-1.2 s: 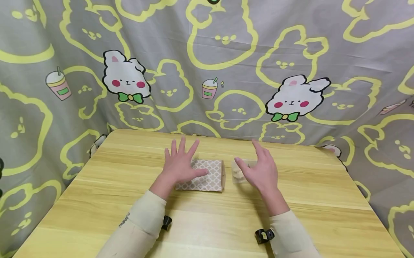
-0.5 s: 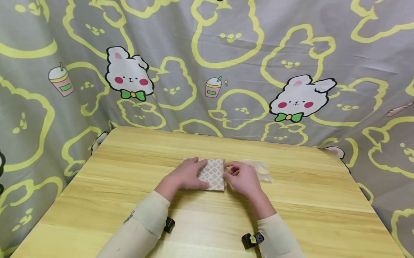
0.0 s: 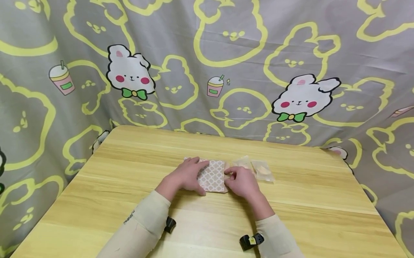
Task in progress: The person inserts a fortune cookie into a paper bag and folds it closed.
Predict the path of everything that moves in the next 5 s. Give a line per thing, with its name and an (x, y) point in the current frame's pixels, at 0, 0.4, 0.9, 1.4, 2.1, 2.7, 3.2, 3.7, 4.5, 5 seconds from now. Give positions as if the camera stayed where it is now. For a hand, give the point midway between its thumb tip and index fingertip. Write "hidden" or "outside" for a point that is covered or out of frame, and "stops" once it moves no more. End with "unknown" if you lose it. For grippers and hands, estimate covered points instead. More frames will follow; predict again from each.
wrapped fortune cookie: (243, 166) (243, 166) (243, 166) (243, 166) (243, 166) (248, 168) (247, 169) (244, 169) (236, 176) (231, 176)
right hand: (225, 178) (225, 181) (222, 178) (230, 172) (249, 167) (251, 169) (250, 169) (248, 170) (239, 177) (233, 178)

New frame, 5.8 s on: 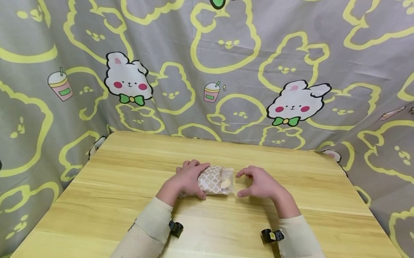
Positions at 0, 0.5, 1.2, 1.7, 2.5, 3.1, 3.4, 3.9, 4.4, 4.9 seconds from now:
right hand: (237, 188) (227, 191) (222, 196) (236, 186) (268, 174) (265, 176) (264, 177) (263, 179) (266, 179) (268, 177)

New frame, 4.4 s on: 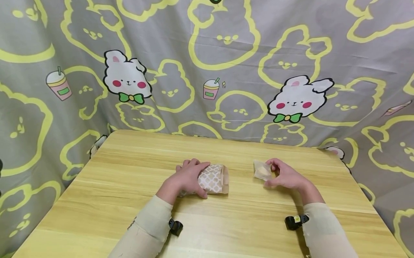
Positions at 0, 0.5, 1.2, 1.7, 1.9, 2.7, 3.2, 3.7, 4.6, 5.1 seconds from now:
wrapped fortune cookie: (263, 171) (264, 169) (254, 175) (242, 181) (237, 181) (230, 179) (227, 180) (225, 180) (224, 177) hidden
right hand: (267, 177) (268, 175) (257, 180) (246, 186) (241, 186) (233, 182) (228, 180) (233, 191) (223, 195) (220, 201)

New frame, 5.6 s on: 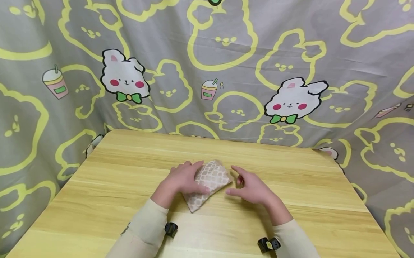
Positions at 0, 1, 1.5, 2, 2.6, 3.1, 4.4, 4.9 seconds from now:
patterned paper bag: (204, 184) (222, 166) (222, 168) (221, 170) (222, 172) (222, 172) (223, 181) (223, 179)
left hand: (207, 176) (214, 161) (217, 163) (217, 164) (215, 164) (220, 161) (225, 167) (225, 167)
right hand: (228, 180) (238, 157) (233, 165) (233, 166) (234, 167) (236, 163) (230, 167) (236, 167)

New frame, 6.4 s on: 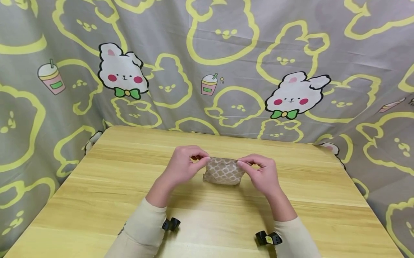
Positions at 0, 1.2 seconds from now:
right hand: (240, 164) (233, 177)

